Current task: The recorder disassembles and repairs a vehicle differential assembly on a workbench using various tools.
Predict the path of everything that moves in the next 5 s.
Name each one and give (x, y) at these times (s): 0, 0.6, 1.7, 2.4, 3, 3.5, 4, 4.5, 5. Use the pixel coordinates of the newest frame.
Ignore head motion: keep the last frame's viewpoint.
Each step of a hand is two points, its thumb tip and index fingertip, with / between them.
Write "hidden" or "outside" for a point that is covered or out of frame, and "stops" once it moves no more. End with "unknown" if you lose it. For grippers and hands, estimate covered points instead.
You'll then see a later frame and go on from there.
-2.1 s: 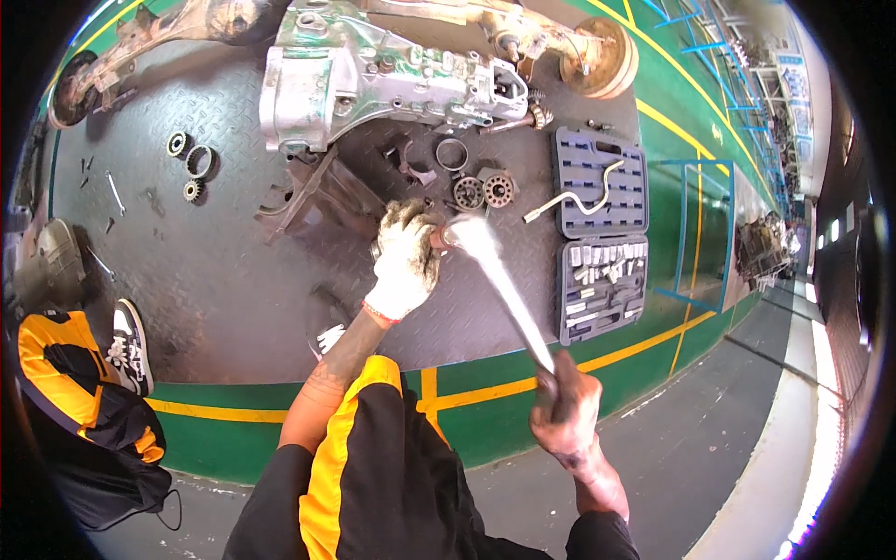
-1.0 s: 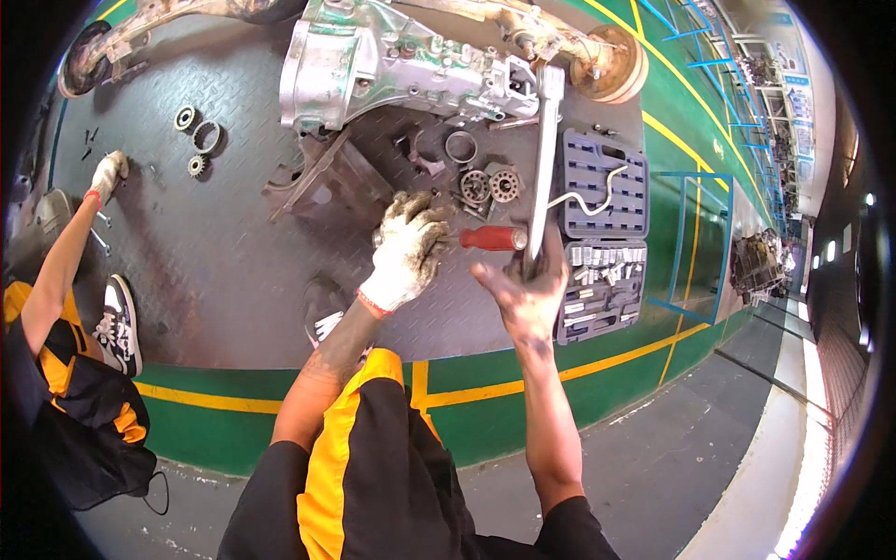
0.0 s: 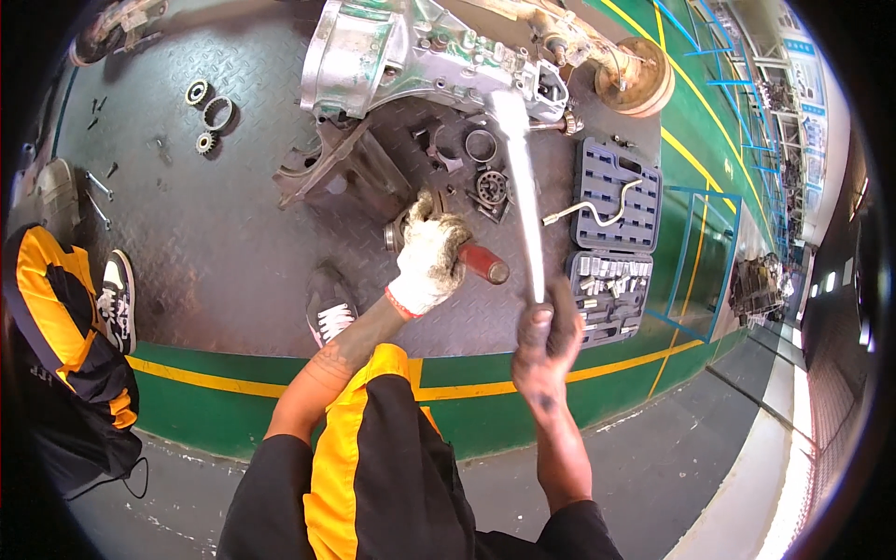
long chrome socket extension bar: (525, 207) (678, 455) (560, 345) (514, 303) (672, 427) (519, 303) (579, 316) (488, 274) (470, 289)
red-handled screwdriver: (470, 256) (470, 252) (462, 245) (455, 241) (466, 245) (461, 242) (454, 246) (431, 241) (441, 272)
left hand: (461, 250)/(470, 237) (465, 248)/(470, 235) (464, 242)/(463, 226) (456, 239)/(457, 221) (463, 235)/(467, 222) (457, 236)/(459, 222) (448, 233)/(455, 221) (443, 239)/(455, 224) (452, 257)/(451, 230)
right hand: (511, 304)/(526, 300) (581, 456)/(590, 454) (544, 412)/(550, 429) (525, 378)/(535, 388) (561, 425)/(561, 438) (527, 377)/(540, 395) (553, 383)/(538, 407) (489, 306)/(490, 319) (391, 242)/(409, 260)

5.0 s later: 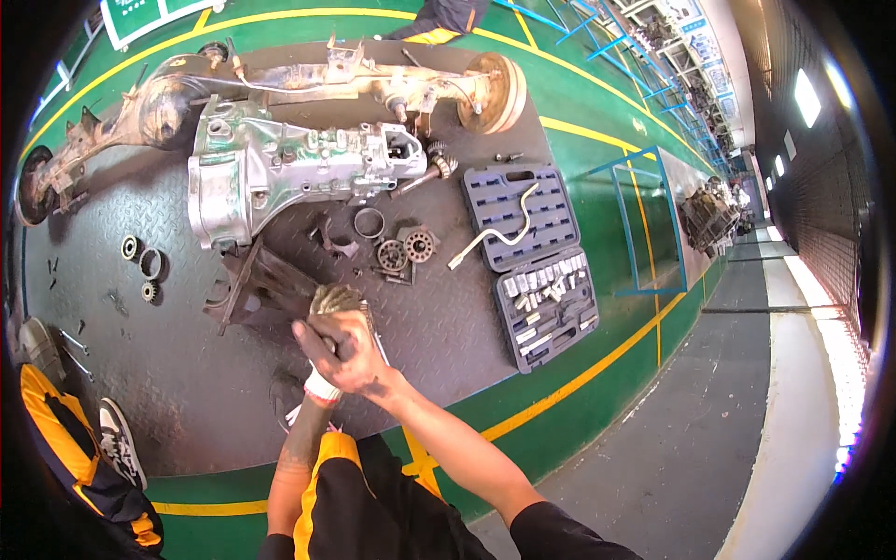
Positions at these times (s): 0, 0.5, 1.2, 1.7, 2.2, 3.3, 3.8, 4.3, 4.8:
long chrome socket extension bar: (411, 347) (388, 373) (388, 373) (388, 373) hidden (466, 325) (518, 328) (633, 395) (580, 369)
red-handled screwdriver: (344, 343) (338, 338) (410, 331) (421, 355) (405, 331) (396, 276) stops
differential carrier with ring gear: (347, 315) (317, 305) (356, 298) (354, 291) (348, 278) (347, 262) (333, 268) (345, 259) (344, 263)
left hand: (371, 326)/(360, 303) (349, 334)/(331, 302) (379, 337)/(346, 258) (376, 338)/(339, 256) (386, 323)/(398, 304) (388, 284)/(397, 263) stops
right hand: (295, 332)/(316, 342) (303, 320)/(331, 337) (460, 328)/(446, 354) (425, 384)/(419, 380) (429, 341)/(411, 306) (478, 385)/(484, 391) (497, 387)/(499, 402) (569, 408)/(541, 424) (480, 405)/(481, 418)

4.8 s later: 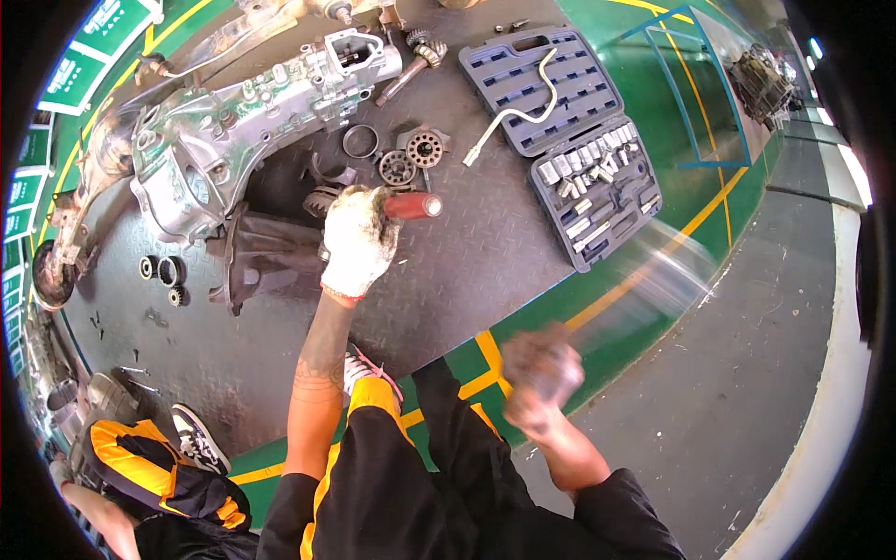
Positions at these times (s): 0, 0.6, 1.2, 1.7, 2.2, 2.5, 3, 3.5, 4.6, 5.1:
long chrome socket extension bar: (630, 297) (543, 278) (472, 258) (466, 252) (454, 228) (444, 232) (423, 239) (399, 248) stops
red-handled screwdriver: (399, 206) (387, 209) (393, 205) (377, 206) (394, 189) (398, 203) (396, 197) (434, 189) (418, 183) (415, 178)
differential carrier with ring gear: (330, 209) (323, 210) (331, 206) (319, 212) (319, 197) (339, 210) (350, 216) (350, 191) (335, 186) (341, 205)
left hand: (390, 217)/(386, 192) (380, 214)/(376, 189) (385, 209)/(383, 189) (377, 221)/(372, 193) (383, 204)/(380, 180) (393, 226)/(384, 201) (381, 233)/(335, 181) (365, 210)/(339, 150) (352, 217)/(339, 194) (363, 224)/(346, 200)
right hand: (507, 348)/(510, 362) (515, 336)/(512, 359) (483, 315)/(486, 326) (476, 306)/(479, 325) (460, 266)/(479, 251) (411, 192)/(397, 206) (402, 184)/(397, 205) (490, 177)/(471, 201) (460, 170)/(438, 193) (403, 148)/(405, 178)

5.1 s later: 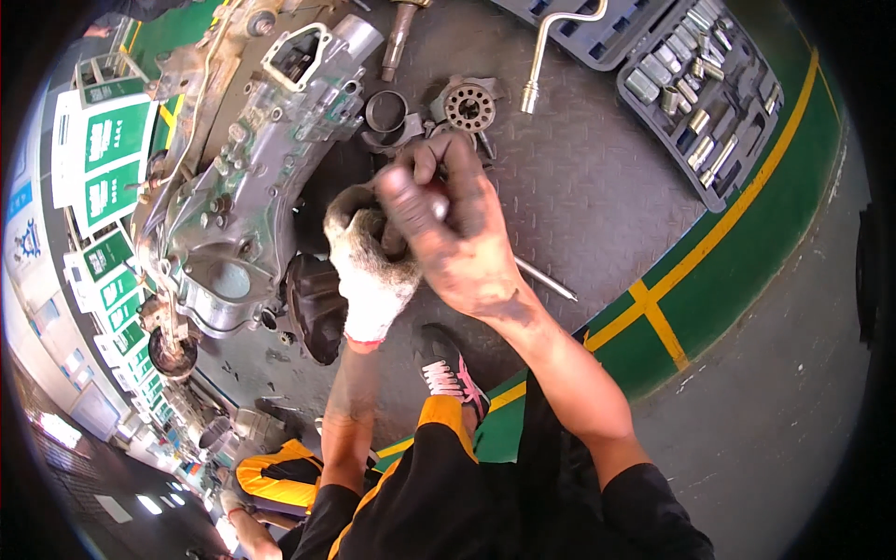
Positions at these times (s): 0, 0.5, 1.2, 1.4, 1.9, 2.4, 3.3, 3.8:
long chrome socket extension bar: (539, 276) (539, 276) (539, 276) (539, 276) (539, 276) (525, 293) (467, 361) (443, 333)
red-handled screwdriver: (428, 200) (467, 190) (419, 223) (431, 232) (370, 231) (379, 208) (413, 226) (407, 225)
differential carrier with ring gear: (388, 224) (382, 209) (410, 224) (405, 218) (399, 224) (399, 221) (374, 236) (366, 242)
left hand: (422, 235)/(391, 216) (363, 229)/(344, 188) (434, 250)/(403, 220) (420, 247)/(393, 215) (415, 255)/(383, 219) (407, 225)/(390, 214) (423, 236)/(404, 223) (415, 228)/(390, 215)
right hand: (384, 172)/(419, 200) (611, 116)/(542, 165) (474, 123)/(454, 189) (492, 140)/(461, 200) (316, 183)/(355, 226) (374, 244)/(375, 212) (543, 430)/(560, 435) (535, 429)/(555, 439)

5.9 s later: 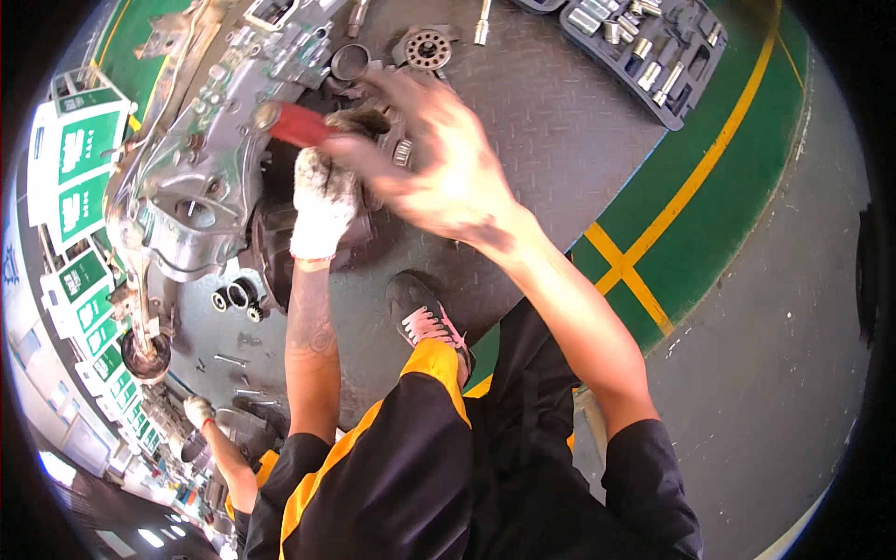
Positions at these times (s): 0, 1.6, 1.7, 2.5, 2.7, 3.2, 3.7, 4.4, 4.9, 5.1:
long chrome socket extension bar: hidden (392, 207) (392, 207) (392, 207) (453, 175) outside hidden (506, 162) (489, 175) (411, 244)
red-handled screwdriver: (308, 130) (317, 116) (316, 108) (364, 140) (354, 151) (354, 153) (352, 148) (336, 134) (326, 135) (368, 117)
differential carrier with ring gear: (372, 143) (371, 138) (373, 133) (341, 149) (368, 145) (353, 146) (332, 153) (371, 137) (373, 135) (363, 137)
left hand: (355, 163)/(356, 139) (360, 140)/(362, 116) (359, 141)/(361, 119) (378, 163)/(355, 139) (368, 177)/(343, 145) (356, 174)/(338, 146) (361, 176)/(339, 146) (345, 171)/(342, 143) (345, 160)/(348, 135) (367, 153)/(359, 125)
right hand: (360, 156)/(383, 106) (289, 82)/(304, 97) (274, 85)/(295, 96) (423, 127)/(435, 107) (476, 214)/(487, 187) (638, 163)/(573, 146) (651, 202)/(586, 191) (533, 197)/(547, 210) (515, 205)/(530, 203) (357, 128)/(385, 89)

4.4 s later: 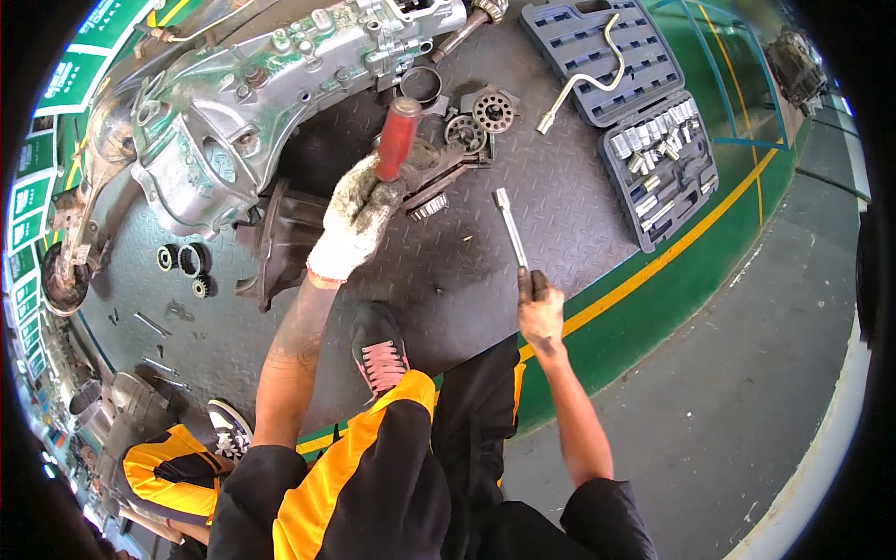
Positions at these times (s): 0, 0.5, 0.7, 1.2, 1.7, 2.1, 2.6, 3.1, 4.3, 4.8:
long chrome socket extension bar: (512, 235) (487, 239) (423, 284) (423, 284) (423, 284) (423, 284) (423, 284) (423, 284) (423, 284) (415, 312)
red-handled screwdriver: (392, 151) (387, 149) (438, 154) (507, 173) (531, 179) (558, 179) (551, 172) (562, 191) (544, 218) (508, 192)
differential carrier with ring gear: (424, 171) (430, 171) (425, 170) (430, 175) (446, 189) (437, 173) (457, 173) (462, 172) (476, 173) (472, 152)
left hand: (387, 191)/(391, 162) (397, 183)/(405, 158) (420, 185)/(427, 157) (396, 212)/(386, 167) (428, 217)/(409, 173) (452, 197)/(417, 172) (435, 189)/(452, 161) (448, 174)/(457, 152) (497, 220)/(523, 189) (487, 212)/(501, 174)
right hand: (523, 273)/(528, 286) (502, 273)/(514, 275) (455, 171)/(484, 146) (475, 151)/(470, 151) (512, 158)/(499, 165) (560, 139)/(541, 161) (581, 140)/(551, 188) (629, 180)/(578, 185) (542, 244)/(525, 202) (427, 335)/(443, 317)

